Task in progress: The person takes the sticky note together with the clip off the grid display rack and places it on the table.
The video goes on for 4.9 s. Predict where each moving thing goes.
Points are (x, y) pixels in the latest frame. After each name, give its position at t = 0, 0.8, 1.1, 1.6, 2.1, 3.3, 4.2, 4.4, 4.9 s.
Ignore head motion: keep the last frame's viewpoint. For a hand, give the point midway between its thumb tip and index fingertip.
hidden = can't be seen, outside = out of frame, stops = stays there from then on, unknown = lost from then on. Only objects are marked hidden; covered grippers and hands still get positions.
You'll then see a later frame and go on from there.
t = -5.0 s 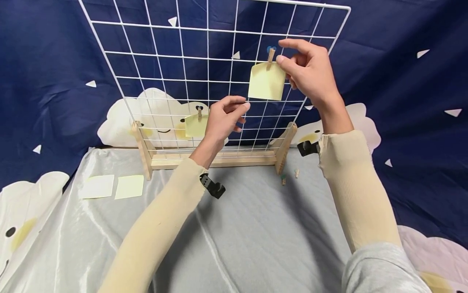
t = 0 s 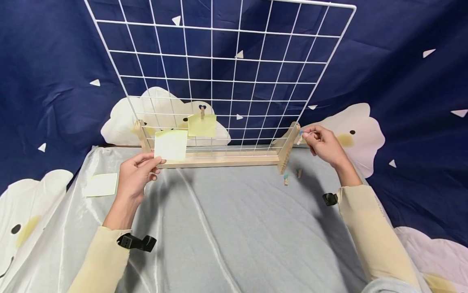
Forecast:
yellow sticky note: (170, 146) (159, 165) (157, 172) (157, 178) (157, 183) (163, 185) stops
wooden clip with blue decoration: (301, 138) (307, 155) (306, 163) (306, 169) (304, 174) stops
left hand: (167, 157) (157, 175) (156, 180) (158, 186) (159, 190) (158, 194) (169, 165) (176, 157) (185, 144)
right hand: (308, 135) (314, 151) (314, 158) (314, 164) (312, 169) (313, 158) (285, 125) (275, 120) (256, 114)

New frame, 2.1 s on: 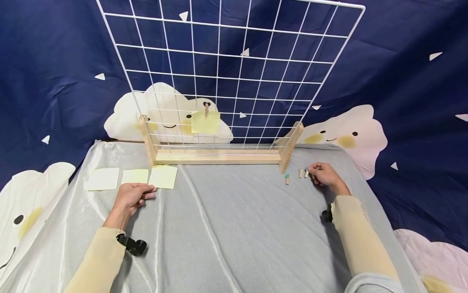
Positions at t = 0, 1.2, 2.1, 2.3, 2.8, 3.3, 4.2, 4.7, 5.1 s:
left hand: (160, 185) (160, 189) (172, 161) (179, 153) (188, 141) (196, 133) (198, 130) (202, 130) (203, 131)
right hand: (314, 169) (314, 158) (289, 124) (279, 119) (260, 112) (241, 110) (215, 109) (211, 107) (211, 107)

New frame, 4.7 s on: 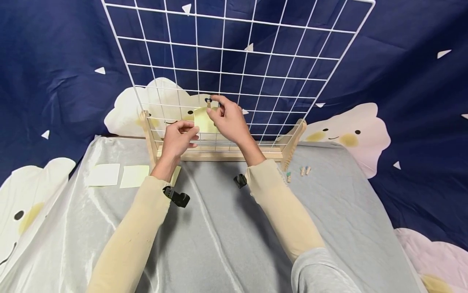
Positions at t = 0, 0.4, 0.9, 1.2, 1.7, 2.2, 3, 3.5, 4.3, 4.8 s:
yellow sticky note: (206, 120) (206, 120) (207, 121) (207, 121) (206, 126) (203, 134) (201, 144) (199, 149) (198, 158) (198, 165)
wooden clip with dark navy decoration: (208, 105) (209, 105) (209, 104) (209, 104) (210, 103) (223, 114) (244, 129) (260, 138) (276, 149) (276, 167)
left hand: (204, 127) (204, 128) (205, 130) (205, 130) (202, 135) (197, 141) (194, 151) (194, 158) (193, 166) (193, 172)
right hand: (214, 103) (214, 103) (214, 103) (214, 101) (217, 100) (229, 111) (253, 124) (267, 132) (285, 145) (296, 153)

